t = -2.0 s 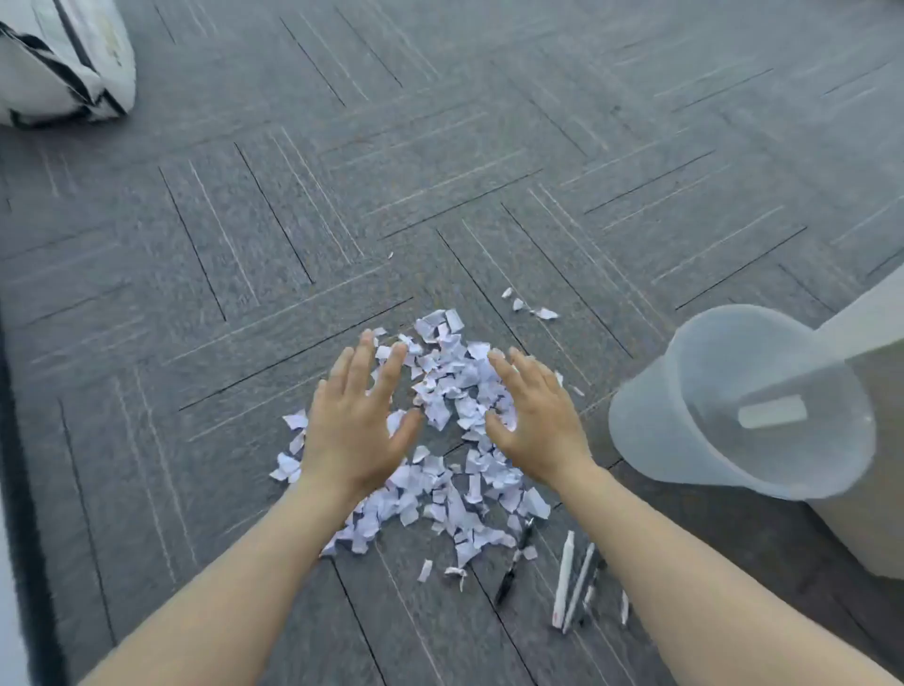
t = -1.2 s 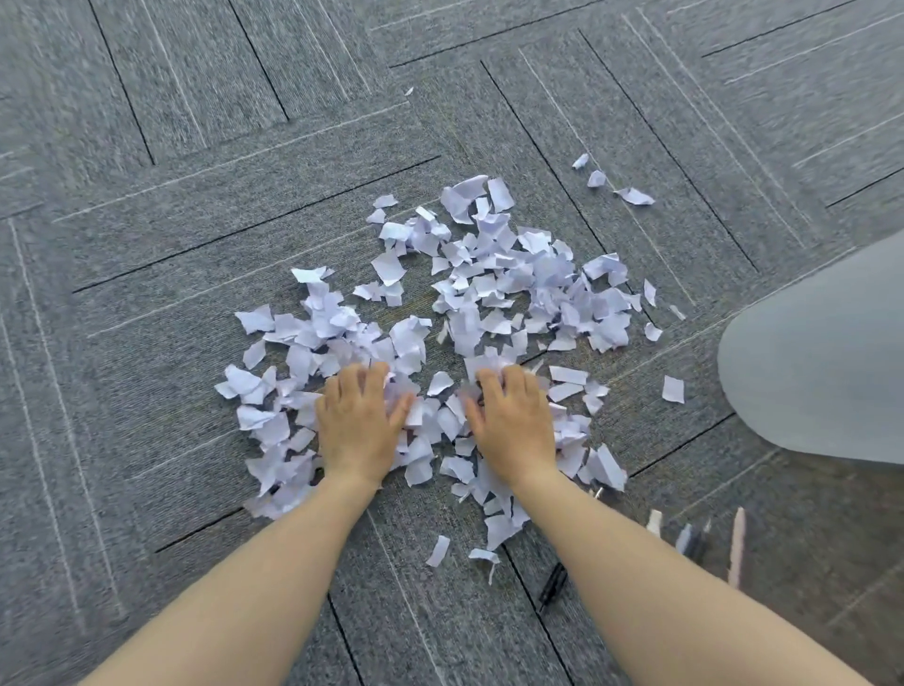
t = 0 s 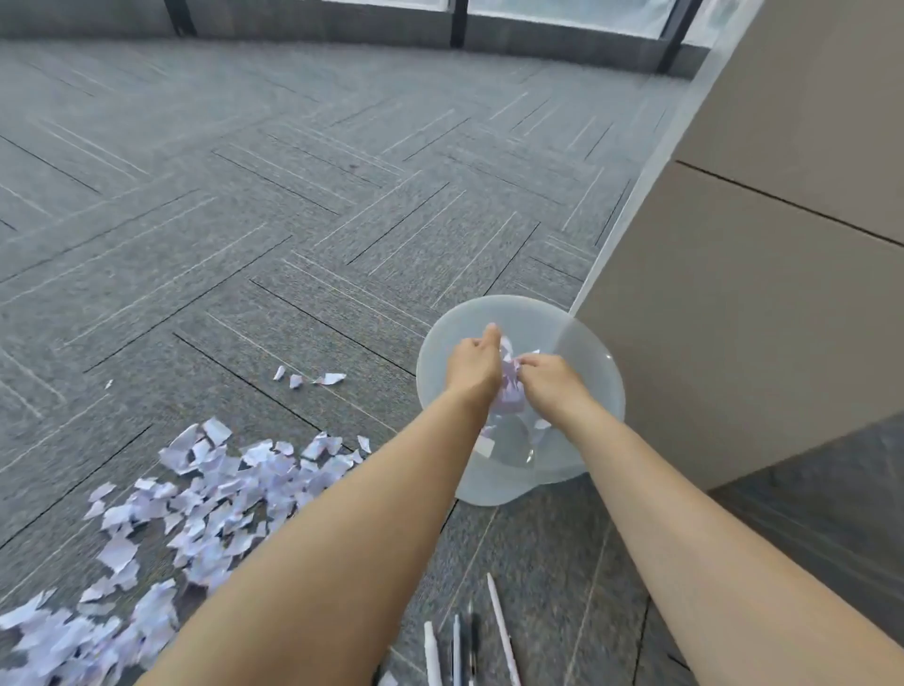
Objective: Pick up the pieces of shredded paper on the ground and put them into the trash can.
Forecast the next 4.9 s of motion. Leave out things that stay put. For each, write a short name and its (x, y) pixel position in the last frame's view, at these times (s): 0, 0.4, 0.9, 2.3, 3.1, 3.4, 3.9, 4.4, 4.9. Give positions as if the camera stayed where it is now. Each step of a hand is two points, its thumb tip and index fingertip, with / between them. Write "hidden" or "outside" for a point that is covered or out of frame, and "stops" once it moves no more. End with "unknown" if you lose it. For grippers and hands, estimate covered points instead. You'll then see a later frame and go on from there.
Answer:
white shredded paper scraps: (510, 376) (195, 583) (195, 583) (515, 354) (204, 541) (204, 541) (227, 459) (215, 559) (274, 646)
left hand: (489, 323)/(506, 351) (335, 356)/(362, 360) (231, 531)/(175, 501) (495, 331)/(491, 360) (252, 476)/(218, 448) (227, 464)/(167, 441) (269, 463)/(260, 451) (253, 574)/(221, 520) (298, 669)/(257, 608)
right hand: (523, 371)/(511, 389) (403, 343)/(385, 352) (293, 490)/(323, 443) (498, 356)/(499, 352) (266, 441)/(272, 412) (293, 416)/(307, 375) (267, 407)/(264, 393) (278, 492)/(280, 461) outside/(264, 601)

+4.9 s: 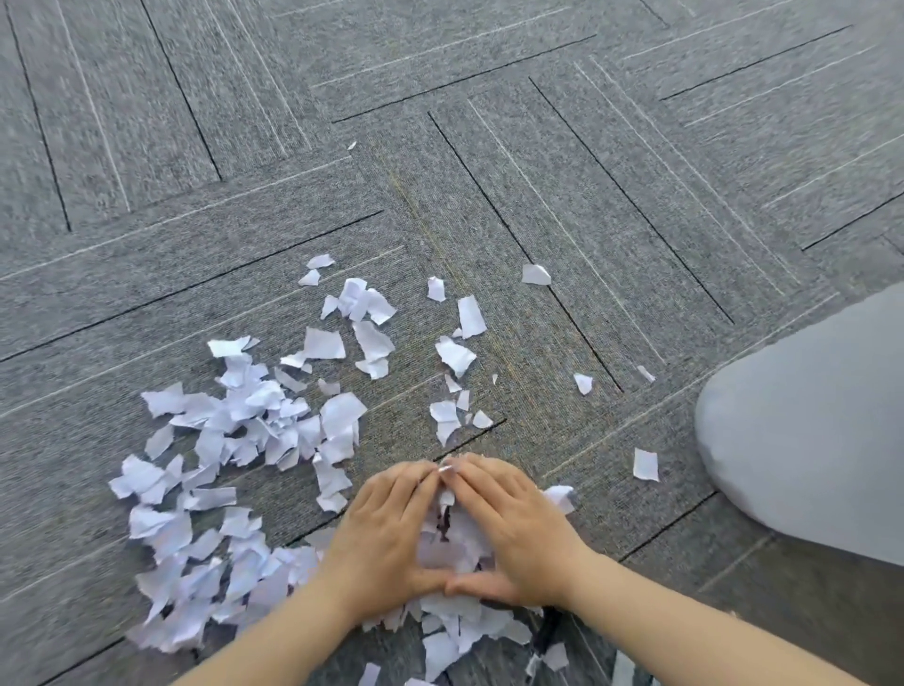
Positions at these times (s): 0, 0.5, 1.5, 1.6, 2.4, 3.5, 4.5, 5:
white shredded paper scraps: (449, 530) (467, 445) outside outside outside (498, 390) (487, 592) (443, 546)
left hand: (470, 575)/(438, 474) (466, 466)/(456, 458) outside outside (475, 337)/(433, 263) (508, 429)/(481, 388) (457, 572)/(431, 525) (432, 557)/(435, 532)
right hand: (442, 579)/(449, 472) (464, 463)/(480, 455) outside outside (660, 287)/(696, 261) (582, 371)/(593, 373) (519, 534)/(531, 535) (459, 545)/(450, 515)

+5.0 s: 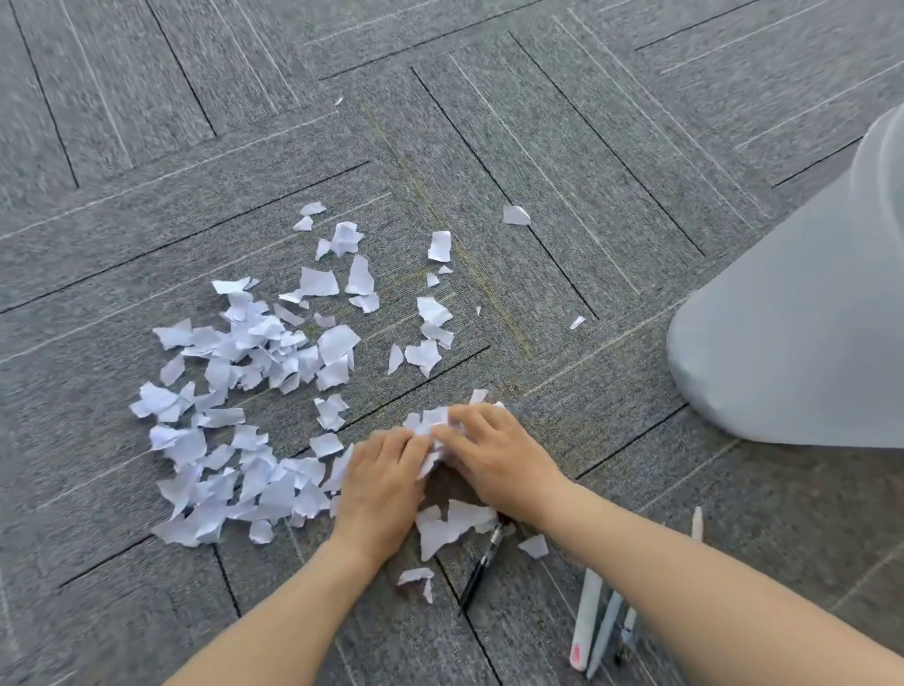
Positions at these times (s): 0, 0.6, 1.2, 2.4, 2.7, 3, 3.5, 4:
white shredded paper scraps: (428, 436) (227, 363) (275, 396) outside outside outside (296, 481) (317, 509)
left hand: (424, 468)/(426, 444) (239, 346)/(202, 324) (290, 399)/(281, 408) outside outside (478, 295)/(451, 305) (291, 522)/(230, 439) (318, 550)/(294, 472)
right hand: (447, 454)/(439, 430) (266, 380)/(268, 329) (318, 391)/(300, 384) outside outside (534, 178)/(508, 178) (309, 500)/(340, 412) (310, 517)/(308, 460)

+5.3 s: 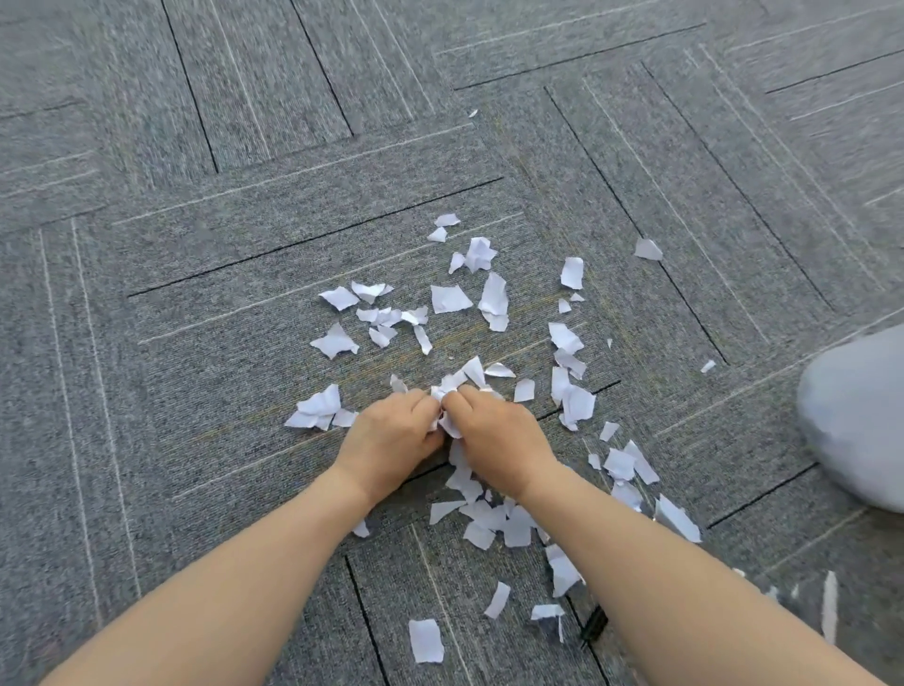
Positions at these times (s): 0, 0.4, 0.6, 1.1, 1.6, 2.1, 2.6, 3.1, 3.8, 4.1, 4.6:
white shredded paper scraps: (445, 406) (811, 184) outside outside (469, 422) (469, 422) (464, 404) (502, 473) (520, 458) (499, 452) (644, 262)
left hand: (434, 421)/(422, 426) outside/(903, 179) outside outside outside (459, 323)/(411, 263) (462, 413)/(465, 370) (527, 534)/(517, 432) (555, 506)/(543, 490) (528, 477)/(497, 484) (717, 270)/(705, 296)
right hand: (475, 430)/(462, 419) outside outside outside outside (491, 336)/(516, 277) (492, 362)/(481, 351) (536, 455)/(527, 432) (566, 494)/(558, 471) (539, 483)/(552, 479) (752, 346)/(745, 362)

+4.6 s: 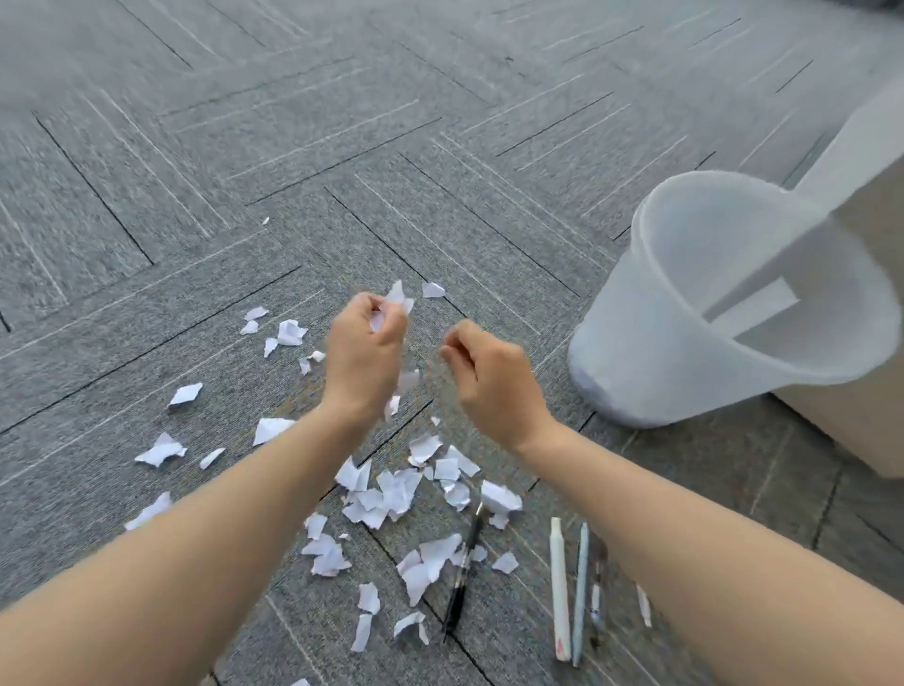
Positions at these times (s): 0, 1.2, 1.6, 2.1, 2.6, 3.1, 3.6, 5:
white shredded paper scraps: (391, 307) (455, 471) (378, 491) (407, 526) (435, 425) (788, 267) (455, 502) (245, 419)
left hand: (400, 304)/(401, 323) (486, 247)/(487, 257) (389, 531)/(370, 428) (425, 552)/(403, 505) (436, 434)/(425, 441) (767, 202)/(752, 227) (496, 264)/(507, 268) (200, 464)/(178, 456)
right hand: (447, 348)/(450, 360) (546, 244)/(524, 247) (393, 490)/(418, 422) (413, 505)/(410, 498) (440, 428)/(442, 432) (781, 263)/(766, 264) (581, 241)/(567, 245) (325, 367)/(337, 337)

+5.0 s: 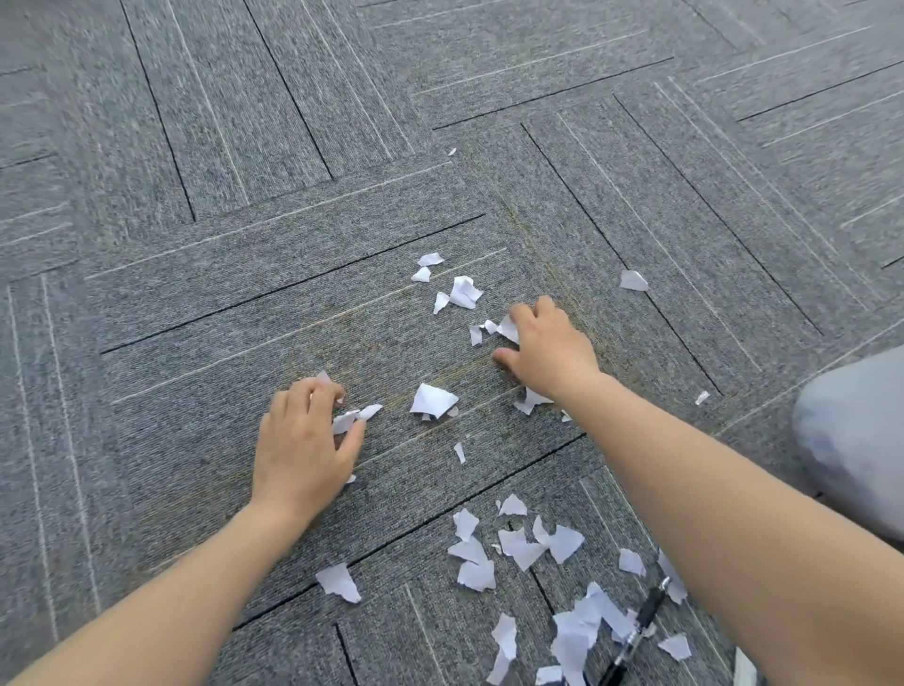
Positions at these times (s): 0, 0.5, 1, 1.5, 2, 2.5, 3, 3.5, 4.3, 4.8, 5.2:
white shredded paper scraps: (431, 396) (434, 401) (432, 401) (458, 404) (526, 381) (532, 531) (510, 537) (521, 627) outside outside outside
left hand: (356, 419)/(335, 402) (346, 401)/(348, 401) (326, 376)/(317, 384) (358, 469)/(330, 453) (356, 404)/(355, 401) (421, 471)/(408, 484) (515, 540)/(491, 522) (542, 679)/(530, 585) outside outside outside
right hand: (498, 344)/(515, 311) (506, 398)/(533, 382) (464, 396)/(465, 409) (481, 395)/(471, 393) (522, 383)/(544, 384) (554, 514)/(550, 495) (568, 561)/(553, 554) outside/(565, 625) outside outside outside

